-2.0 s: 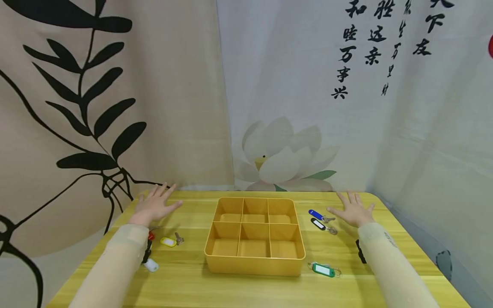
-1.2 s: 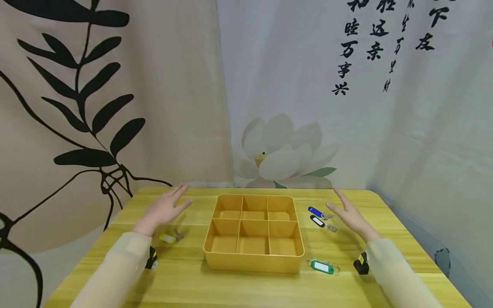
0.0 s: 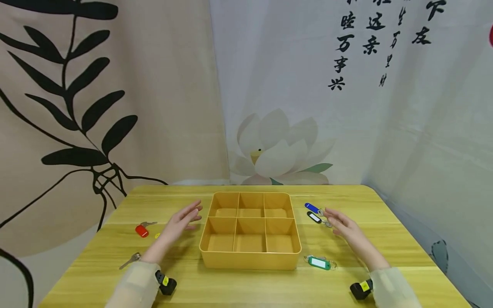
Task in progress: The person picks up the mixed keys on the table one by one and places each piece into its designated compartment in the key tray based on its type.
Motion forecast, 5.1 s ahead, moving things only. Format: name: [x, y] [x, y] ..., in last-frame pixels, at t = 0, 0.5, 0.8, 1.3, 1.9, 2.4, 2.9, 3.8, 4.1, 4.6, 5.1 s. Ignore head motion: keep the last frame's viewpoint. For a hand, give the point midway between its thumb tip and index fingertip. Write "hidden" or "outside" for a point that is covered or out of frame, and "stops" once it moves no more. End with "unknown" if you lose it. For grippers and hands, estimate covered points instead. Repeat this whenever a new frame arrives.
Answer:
left hand: [194, 205] [200, 212] [202, 213] [204, 214] stops
right hand: [323, 213] [323, 222] [324, 224] [323, 230] [327, 234] [327, 231] [330, 217] [328, 212] [326, 217] [322, 222] [323, 225]

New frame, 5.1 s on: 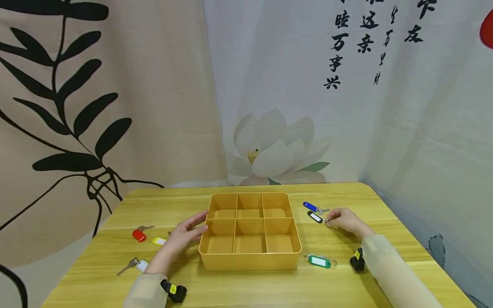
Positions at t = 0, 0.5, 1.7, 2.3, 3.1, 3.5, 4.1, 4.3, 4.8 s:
key with black tag: [317, 218] [318, 218] [322, 214] [323, 212] [324, 211] [323, 210] [324, 206] [325, 205] [325, 202]
right hand: [321, 223] [321, 219] [323, 206] [324, 203] [322, 200] [321, 199] [322, 196] [324, 195] [323, 190]

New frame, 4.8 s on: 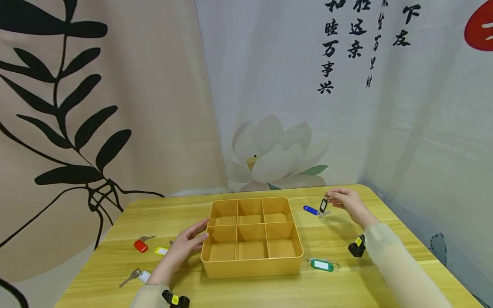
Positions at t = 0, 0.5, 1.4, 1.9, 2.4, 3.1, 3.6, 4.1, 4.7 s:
key with black tag: [324, 204] [324, 198] [322, 188] [323, 181] [325, 178] [320, 177] [312, 176] [310, 177] [308, 177]
right hand: [322, 193] [321, 187] [319, 176] [320, 170] [322, 167] [318, 164] [310, 163] [307, 164] [304, 164]

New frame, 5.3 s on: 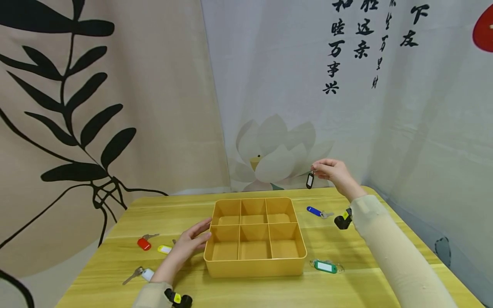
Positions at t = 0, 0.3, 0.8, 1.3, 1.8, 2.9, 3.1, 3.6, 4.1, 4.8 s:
key with black tag: [310, 178] [310, 178] [309, 178] [308, 179] [307, 180] [304, 181] [302, 179] [301, 178] stops
right hand: [307, 165] [307, 165] [306, 165] [306, 167] [305, 167] [301, 167] [300, 166] [298, 164] [295, 164] [294, 164]

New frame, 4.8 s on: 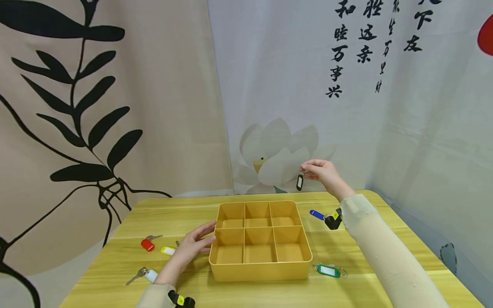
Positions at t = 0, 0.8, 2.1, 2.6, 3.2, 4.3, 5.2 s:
key with black tag: [300, 180] [296, 181] [292, 183] [289, 185] [287, 187] [283, 190] [280, 193]
right hand: [297, 166] [294, 167] [289, 169] [285, 171] [284, 174] [279, 177] [276, 181]

